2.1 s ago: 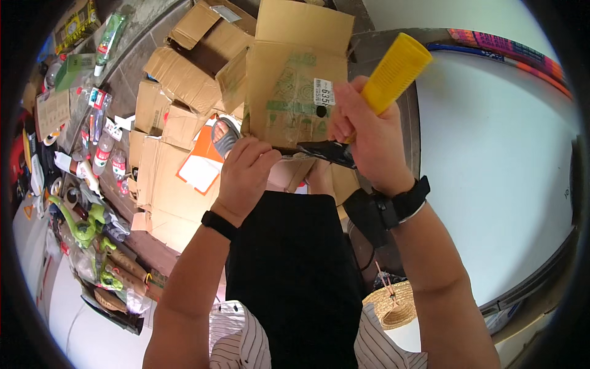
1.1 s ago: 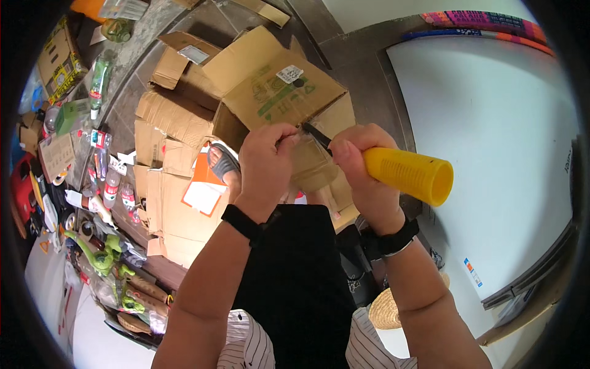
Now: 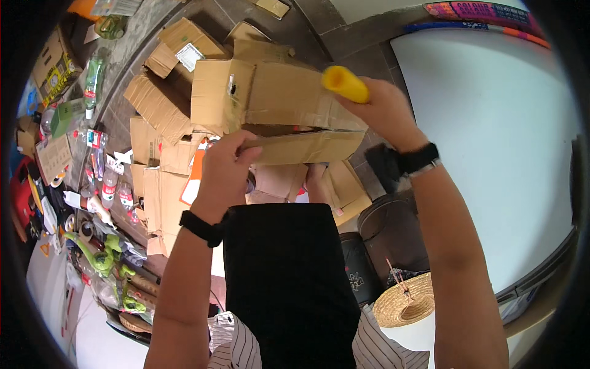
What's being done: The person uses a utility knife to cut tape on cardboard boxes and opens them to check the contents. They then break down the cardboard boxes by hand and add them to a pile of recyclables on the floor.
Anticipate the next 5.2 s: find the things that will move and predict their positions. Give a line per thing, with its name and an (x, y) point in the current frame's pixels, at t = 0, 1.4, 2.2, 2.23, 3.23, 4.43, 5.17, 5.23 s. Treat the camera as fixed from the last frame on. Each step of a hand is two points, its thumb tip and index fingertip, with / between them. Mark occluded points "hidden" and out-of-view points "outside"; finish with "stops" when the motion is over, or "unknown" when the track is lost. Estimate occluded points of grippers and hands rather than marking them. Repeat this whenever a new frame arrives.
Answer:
yellow-handled utility knife: (350, 87) (344, 136) (445, 209) (445, 218) (422, 186) (344, 123) (379, 98) (411, 101)
large cardboard box with green print: (281, 103) (286, 119) (246, 118) (246, 119) (264, 124) (304, 95) (304, 108) (313, 105)
left hand: (257, 149)/(254, 139) (227, 191)/(230, 177) (232, 96)/(236, 101) (228, 94)/(232, 100) (231, 120)/(237, 121) (322, 135)/(318, 127) (248, 151)/(249, 129) (224, 151)/(225, 119)
right hand: (340, 105)/(350, 94) (351, 132)/(352, 117) (410, 199)/(423, 179) (411, 211)/(426, 190) (422, 162)/(421, 149) (353, 126)/(346, 107) (378, 109)/(383, 90) (402, 110)/(408, 92)

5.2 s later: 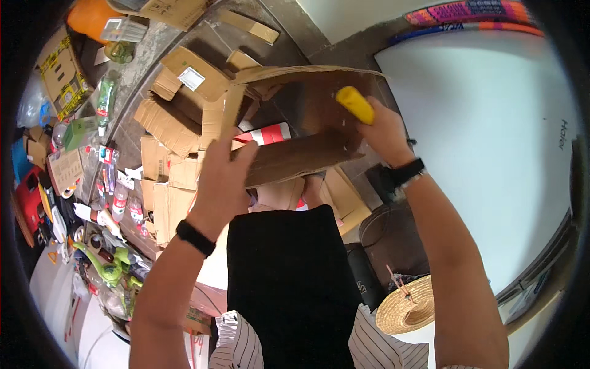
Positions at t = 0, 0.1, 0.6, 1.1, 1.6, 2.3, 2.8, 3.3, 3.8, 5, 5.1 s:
yellow-handled utility knife: (360, 109) (387, 108) (471, 66) (284, 126) (178, 144) (290, 115) (302, 99) (264, 124) (232, 130) (192, 132) (185, 141)
large cardboard box with green print: (300, 125) (307, 122) (341, 123) (208, 160) (180, 227) (182, 205) stops
small cardboard box with white labels: (183, 97) (183, 97) (183, 97) (183, 97) (183, 97) (183, 97) (183, 97) (183, 97) (195, 97) (160, 154) (160, 156)
left hand: (244, 162)/(244, 143) (224, 161)/(223, 135) (290, 257)/(257, 225) (213, 299)/(192, 286) (204, 313)/(193, 305) (285, 258)/(283, 251) (235, 254)/(233, 250) (188, 240)/(189, 234) (179, 191)/(182, 186) (168, 179)/(173, 177) (163, 180)/(168, 177)
right hand: (359, 119)/(363, 101) (379, 117)/(384, 100) (431, 74)/(437, 61) (288, 137)/(258, 97) (185, 171)/(175, 147) (294, 137)/(287, 111) (306, 121)/(302, 88) (261, 137)/(263, 114) (235, 128)/(228, 116) (187, 148)/(179, 131) (183, 154)/(168, 139)

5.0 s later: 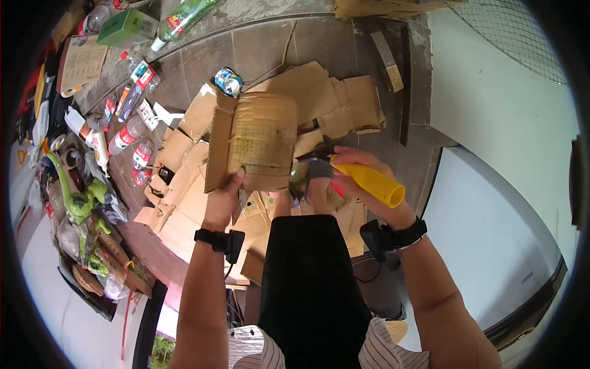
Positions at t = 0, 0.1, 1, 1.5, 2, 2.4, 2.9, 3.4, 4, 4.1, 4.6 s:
yellow-handled utility knife: (360, 175) (347, 178) (299, 153) (315, 73) (253, 128) (256, 140) (283, 157) (272, 158) (298, 154) (296, 150) (282, 147)
small cardboard box with white labels: (256, 140) (254, 142) (244, 129) (244, 131) (208, 139) (211, 134) (217, 127) (218, 130) (224, 121) stops
left hand: (242, 168)/(241, 164) (234, 166)/(235, 161) (224, 149)/(224, 145) (222, 148)/(223, 143) (213, 174)/(200, 172) (227, 155)/(223, 149) (215, 150)/(211, 147) (223, 155)/(220, 154) (231, 148)/(226, 148) (227, 149)/(225, 148) (244, 152)/(243, 149)
right hand: (337, 181)/(340, 160) (326, 183)/(326, 161) (287, 154)/(271, 143) (297, 94)/(285, 75) (258, 133)/(248, 119) (257, 141)/(253, 125) (264, 161)/(264, 145) (251, 157)/(249, 147) (276, 154)/(275, 146) (270, 152)/(268, 143) (261, 149)/(260, 139)

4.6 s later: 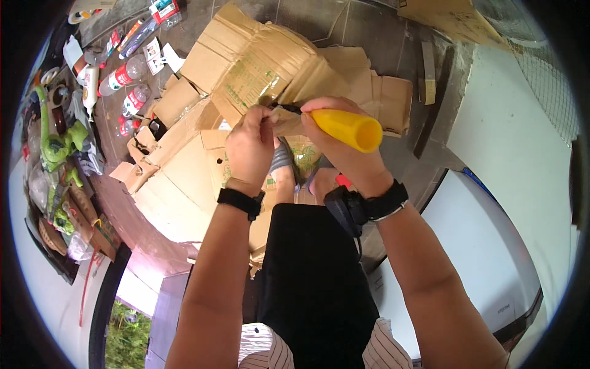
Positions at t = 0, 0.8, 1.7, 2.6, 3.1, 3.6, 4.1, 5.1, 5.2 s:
yellow-handled utility knife: (334, 125) (307, 67) (357, 120) (306, 137) (346, 118) (367, 208) (377, 177) (326, 176) (327, 180)
small cardboard box with white labels: (265, 72) (265, 103) (285, 137) (265, 149) (275, 154) (279, 133) (272, 130) (306, 138) (311, 139)
left hand: (272, 118)/(273, 114) (271, 132)/(275, 121) (278, 158)/(273, 155) (275, 195)/(268, 183) (286, 214)/(280, 203) (286, 122)/(286, 126) (259, 118)/(261, 118) (319, 181)/(320, 168) (321, 183)/(325, 172)
right hand: (306, 121)/(309, 107) (313, 84)/(314, 66) (317, 133)/(330, 132) (306, 148)/(314, 125) (336, 126)/(343, 117) (352, 203)/(356, 186) (369, 173)/(370, 163) (328, 179)/(323, 157) (337, 186)/(335, 169)

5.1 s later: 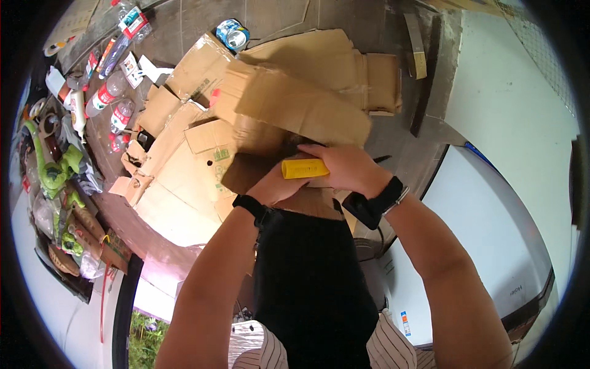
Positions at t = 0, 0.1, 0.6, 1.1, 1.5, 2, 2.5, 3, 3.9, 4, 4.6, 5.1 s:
yellow-handled utility knife: (315, 168) (318, 171) (402, 190) (515, 260) hidden hidden hidden hidden outside outside (454, 316) (462, 306)
small cardboard box with white labels: (290, 131) (296, 131) (314, 116) (357, 100) (318, 50) outside (97, 75) (73, 65) (78, 216) (79, 236) (266, 129) (364, 86)
left hand: (310, 174)/(311, 160) (311, 176)/(315, 163) (252, 138)/(252, 126) (235, 269)/(235, 247) unknown
right hand: (317, 171)/(310, 149) (329, 177)/(325, 159) (390, 182)/(401, 163) (503, 223)/(536, 210) unknown

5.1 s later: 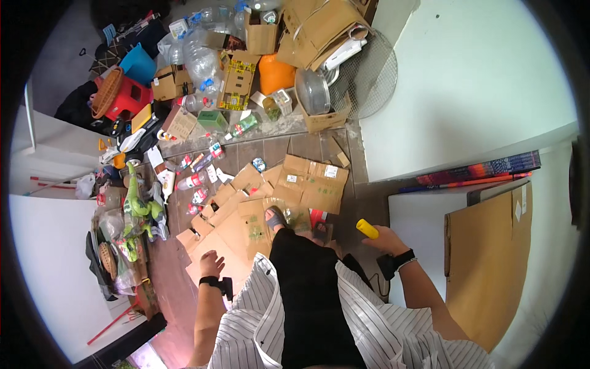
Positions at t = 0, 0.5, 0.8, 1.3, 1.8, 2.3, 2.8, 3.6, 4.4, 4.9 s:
yellow-handled utility knife: (370, 231) (377, 202) (393, 199) (376, 195) (367, 149) (382, 72) (379, 46) (322, 33) (317, 55) (301, 74)
tied bundle of flattened cardboard: (321, 30) (321, 30) (321, 30) (321, 30) (321, 30) (321, 30) (326, 19) (301, 18) (267, 25) (224, 86)
left hand: (214, 249)/(212, 248) (224, 203)/(224, 203) (228, 164)/(228, 163) (221, 182)/(223, 183) (222, 150)/(225, 153) (224, 108)/(226, 111) (301, 24)/(301, 24) (311, 1)/outside outside (170, 47)/(173, 48)
right hand: (364, 240)/(369, 231) (368, 212)/(374, 204) (383, 206)/(388, 202) (367, 204)/(373, 196) (356, 154)/(363, 150) (365, 70)/(370, 69) (376, 32)/(374, 43) (317, 32)/(331, 32) (310, 54)/(321, 53) (296, 77)/(293, 72)

